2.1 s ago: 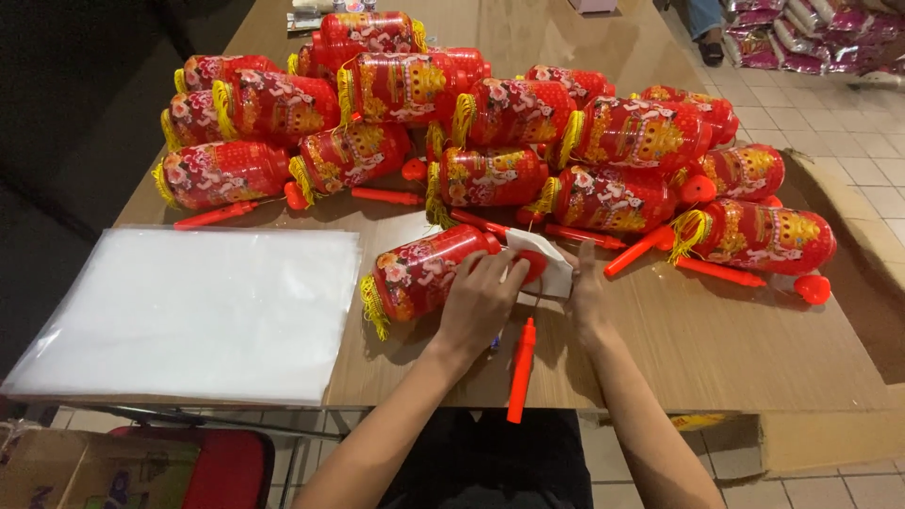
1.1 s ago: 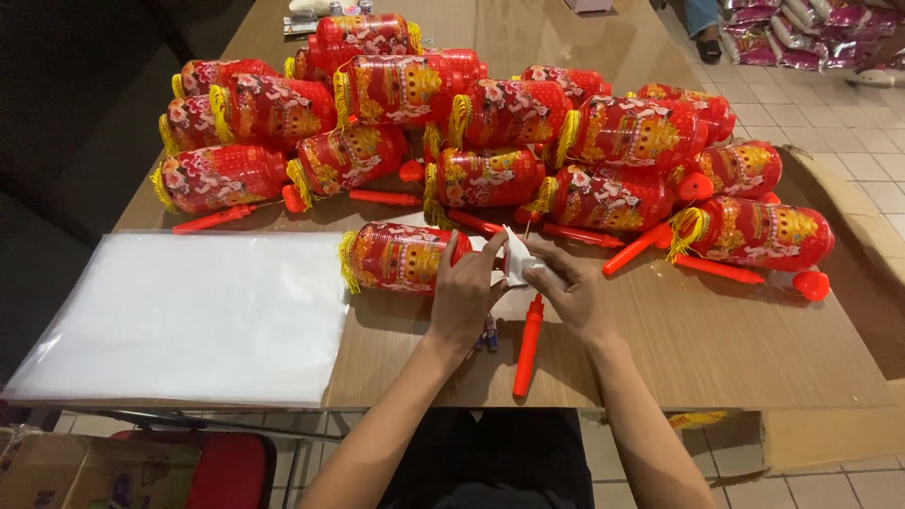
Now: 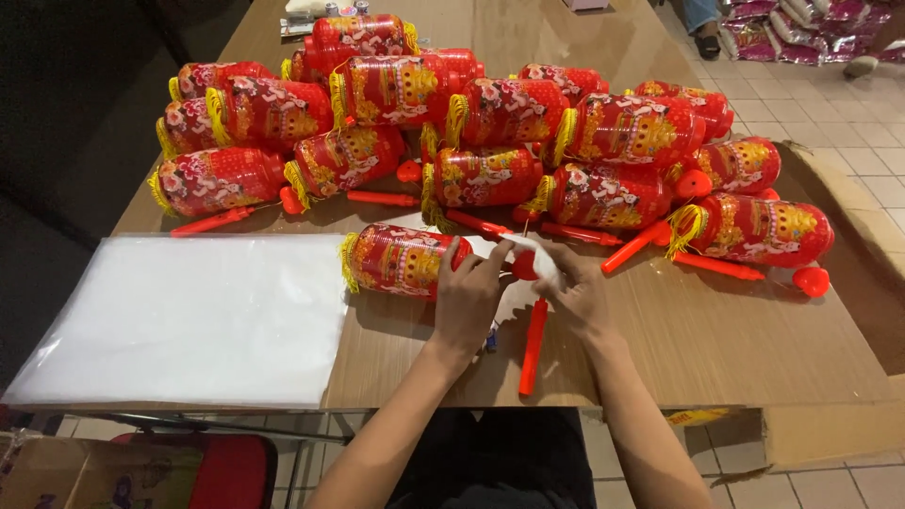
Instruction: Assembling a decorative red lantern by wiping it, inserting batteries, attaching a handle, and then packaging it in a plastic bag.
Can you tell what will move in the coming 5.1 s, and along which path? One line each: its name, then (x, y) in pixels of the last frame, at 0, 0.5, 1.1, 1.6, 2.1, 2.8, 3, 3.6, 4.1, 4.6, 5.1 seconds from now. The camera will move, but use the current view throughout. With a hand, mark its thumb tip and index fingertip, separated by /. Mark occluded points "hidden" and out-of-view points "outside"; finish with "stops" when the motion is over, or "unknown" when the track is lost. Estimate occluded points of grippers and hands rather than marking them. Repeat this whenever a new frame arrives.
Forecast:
red lantern with yellow tassel: (403, 262) (403, 262) (403, 262) (397, 263) (394, 266) (410, 254) (419, 250) (415, 255) (407, 260) stops
red stick handle: (533, 348) (533, 356) (536, 362) (533, 340) (562, 307) (546, 302) (538, 307) (518, 322) (499, 309) (499, 311) (509, 303)
white tissue: (539, 260) (530, 267) (600, 248) (523, 323) (547, 299) (556, 303) (555, 308) (523, 321) (563, 309) (557, 315) (558, 273)
left hand: (509, 278)/(509, 247) (507, 279)/(509, 251) (524, 287)/(518, 250) (514, 280)/(494, 242) (508, 308)/(493, 268) (485, 294)/(482, 288) (508, 319)/(506, 290) (501, 332)/(493, 312) (475, 325)/(471, 303) (464, 319)/(463, 301) (489, 339)/(475, 314)
right hand: (528, 281)/(525, 246) (514, 280)/(517, 259) (630, 230)/(608, 218) (519, 305)/(517, 295) (529, 296)/(522, 290) (536, 317)/(538, 289) (538, 319)/(535, 297) (512, 328)/(502, 319) (561, 323)/(552, 310) (564, 329)/(553, 317) (587, 339)/(558, 276)

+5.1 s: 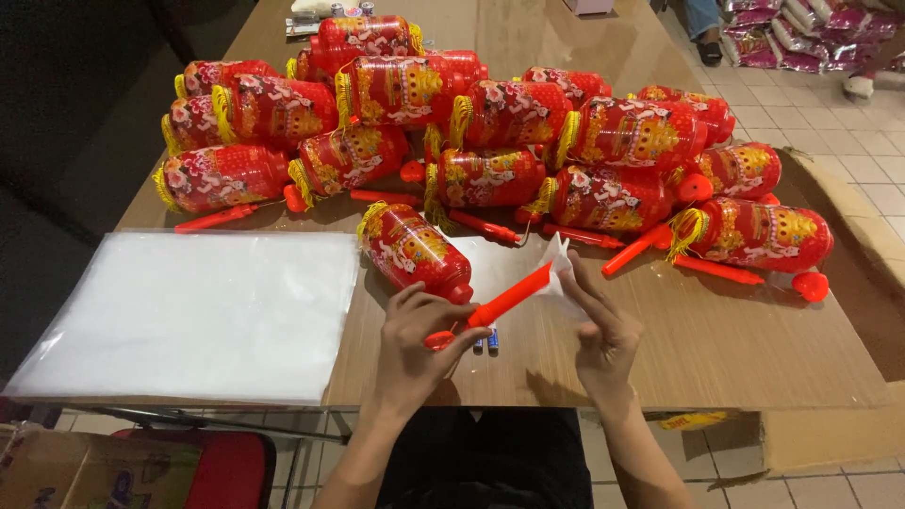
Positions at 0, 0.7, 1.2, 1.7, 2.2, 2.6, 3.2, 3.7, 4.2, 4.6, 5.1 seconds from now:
red lantern with yellow tassel: (414, 252) (414, 252) (414, 252) (414, 252) (414, 252) (387, 267) (395, 262) stops
red stick handle: (509, 298) (512, 331) (506, 338) (507, 329) (522, 346) (520, 363) (519, 352) (519, 340) (491, 315) (516, 314) (511, 324)
white tissue: (559, 269) (498, 327) (494, 335) (501, 329) (507, 308) (520, 295) (505, 342) (511, 341) (559, 312) (577, 279) (546, 306)
left hand: (489, 335)/(475, 310) (488, 334)/(480, 306) (486, 341)/(479, 288) (487, 337)/(471, 273) (482, 343)/(485, 322) (477, 354)/(476, 344) (476, 353)/(480, 345) (473, 338)/(480, 336) (446, 323)/(444, 312) (487, 354)/(488, 321) (477, 347)/(482, 319)
right hand: (586, 333)/(558, 272) (501, 345)/(494, 325) (488, 341)/(476, 322) (506, 340)/(489, 319) (530, 309)/(521, 298) (542, 282)/(531, 281) (513, 345)/(492, 332) (513, 350)/(502, 327) (566, 326)/(562, 307) (576, 292)/(591, 276) (560, 329)/(558, 313)

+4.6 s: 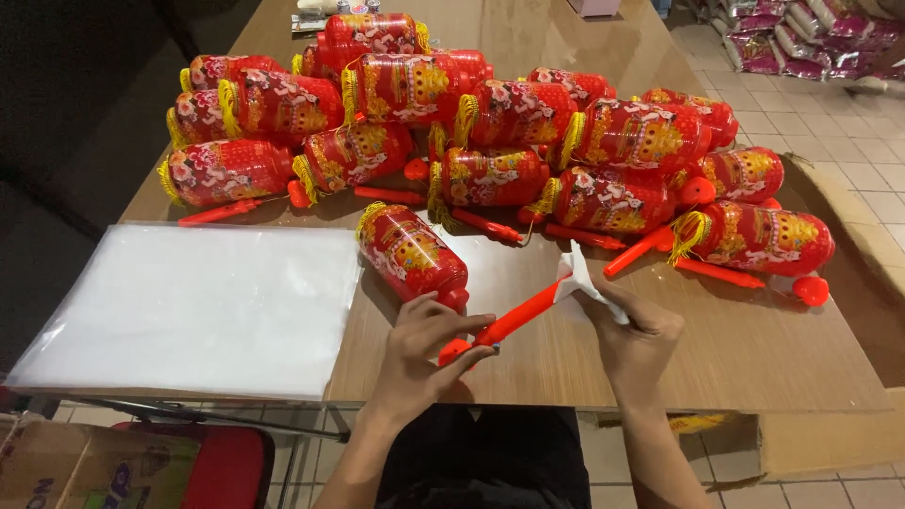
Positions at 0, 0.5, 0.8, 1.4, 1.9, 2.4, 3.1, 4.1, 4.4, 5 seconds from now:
red lantern with yellow tassel: (410, 256) (410, 256) (410, 256) (410, 256) (410, 256) (410, 256) (410, 256) (410, 256) (406, 256) (426, 242)
red stick handle: (520, 314) (515, 323) (522, 327) (499, 323) (506, 334) (500, 315) (520, 344) (480, 309) (486, 300) (506, 307)
white tissue: (581, 280) (551, 306) (502, 334) (551, 310) (482, 331) (570, 298) (520, 347) (568, 289) (551, 309) (548, 282)
left hand: (491, 353)/(492, 320) (481, 345)/(487, 317) (498, 348)/(497, 335) (461, 345)/(467, 313) (487, 345)/(472, 332) (443, 335)/(434, 313) (477, 344)/(481, 336) (418, 327)/(410, 307) (435, 315)/(452, 305) (481, 321)/(484, 298)
right hand: (580, 293)/(595, 278) (564, 329)/(562, 313) (518, 351)/(511, 338) (561, 332)/(559, 308) (497, 351)/(489, 337) (575, 313)/(585, 298) (525, 346)/(508, 332) (587, 285)/(569, 275) (543, 298)/(543, 285) (513, 304)/(502, 294)

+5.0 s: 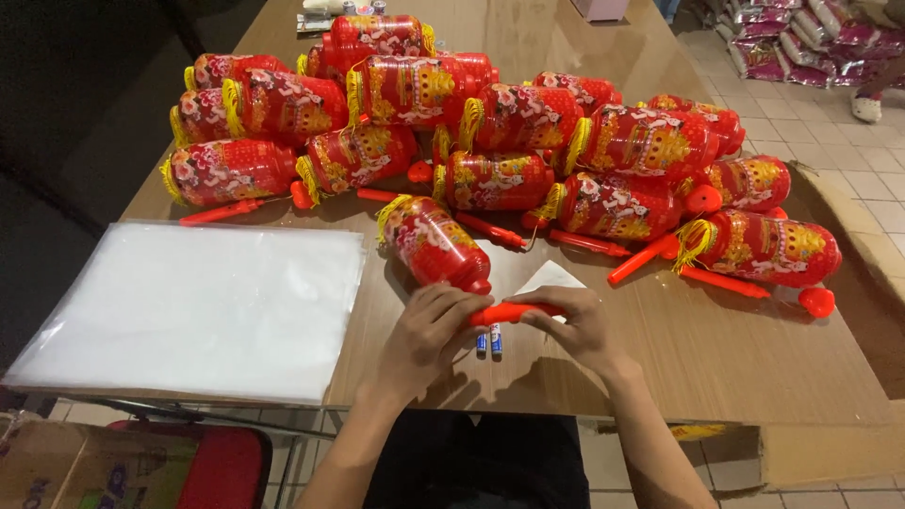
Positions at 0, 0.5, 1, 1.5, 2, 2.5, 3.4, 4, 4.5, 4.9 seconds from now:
red stick handle: (512, 312) (509, 311) (504, 311) (505, 308) (506, 311) (544, 303) (491, 308) (483, 331) (482, 330) (467, 315)
blue AA battery: (496, 341) (496, 341) (496, 341) (496, 341) (496, 341) (496, 341) (496, 341) (528, 306) (509, 306) hidden
left hand: (487, 326)/(490, 303) (487, 319)/(478, 302) (480, 319)/(472, 310) (476, 318)/(472, 308) (478, 321)/(470, 312) (467, 323)/(455, 314) (498, 328)/(489, 292) (484, 339)/(497, 306) (486, 336)/(493, 303) (476, 329)/(464, 287)
right hand: (519, 309)/(508, 299) (513, 318)/(508, 298) (514, 313)/(511, 299) (515, 315)/(518, 308) (507, 319)/(512, 310) (527, 308)/(536, 297) (522, 318)/(514, 272) (523, 311)/(544, 292) (504, 313)/(516, 296) (485, 328)/(490, 316)

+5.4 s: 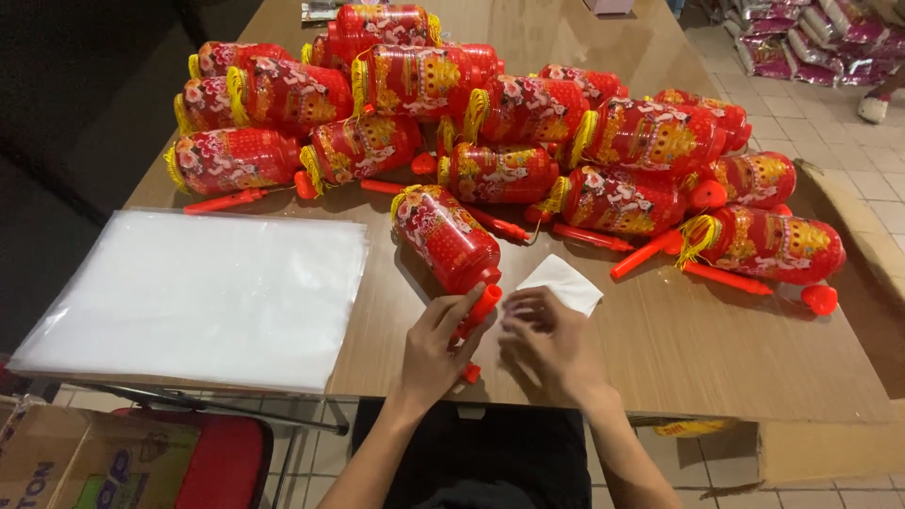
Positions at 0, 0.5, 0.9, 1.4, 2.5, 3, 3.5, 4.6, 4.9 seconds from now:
red stick handle: (479, 310) (483, 319) (485, 315) (529, 311) (533, 322) stops
blue AA battery: (509, 320) (511, 296) (501, 295) (542, 284) hidden hidden hidden hidden hidden
left hand: (484, 322)/(484, 285) (491, 327)/(497, 293) (495, 333)/(484, 295) (462, 379)/(473, 370) (504, 320)/(514, 299) (501, 321)/(510, 300) stops
right hand: (499, 322)/(507, 298) (499, 306)/(517, 288) (487, 325)/(497, 293) (530, 312)/(535, 288) (526, 323)/(522, 310) (523, 327)/(521, 315) (524, 330)/(521, 318) (518, 323)/(521, 315) (508, 331)/(522, 312)

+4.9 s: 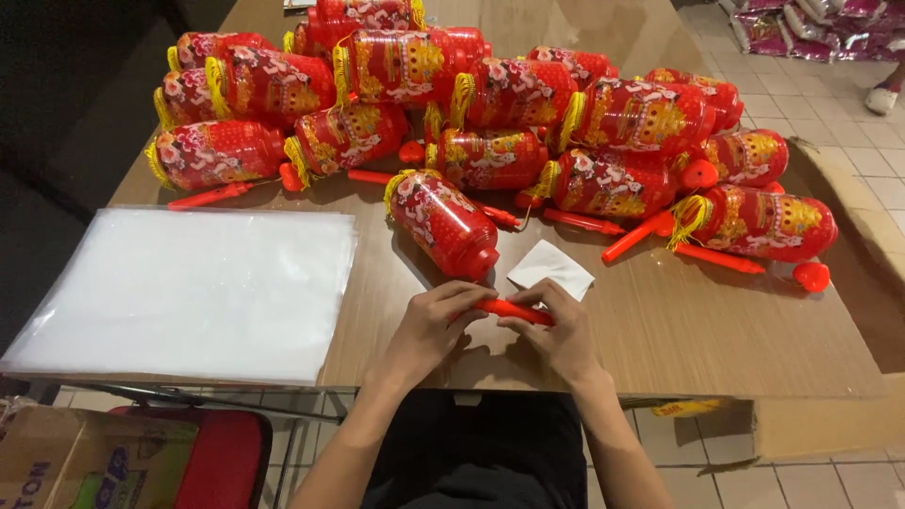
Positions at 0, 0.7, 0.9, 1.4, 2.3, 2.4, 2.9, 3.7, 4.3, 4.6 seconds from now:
red stick handle: (516, 311) (514, 304) (508, 307) (519, 303) (516, 299) (522, 297) (528, 301) (535, 306) (548, 302) (582, 294)
left hand: (486, 309)/(495, 293) (483, 306)/(489, 286) (485, 309)/(494, 291) (493, 317)/(494, 292) (497, 310)/(505, 267) (496, 310)/(503, 281) (489, 304)/(502, 288) (477, 303)/(477, 268) (393, 240)/(432, 189) (441, 284)/(411, 220)
right hand: (498, 319)/(512, 299) (503, 308)/(511, 292) (521, 300)/(507, 301) (510, 307)/(517, 288) (506, 296)/(496, 287) (510, 296)/(504, 286) (507, 302)/(513, 297) (516, 314)/(521, 308) (552, 291)/(533, 307) (599, 294)/(564, 306)

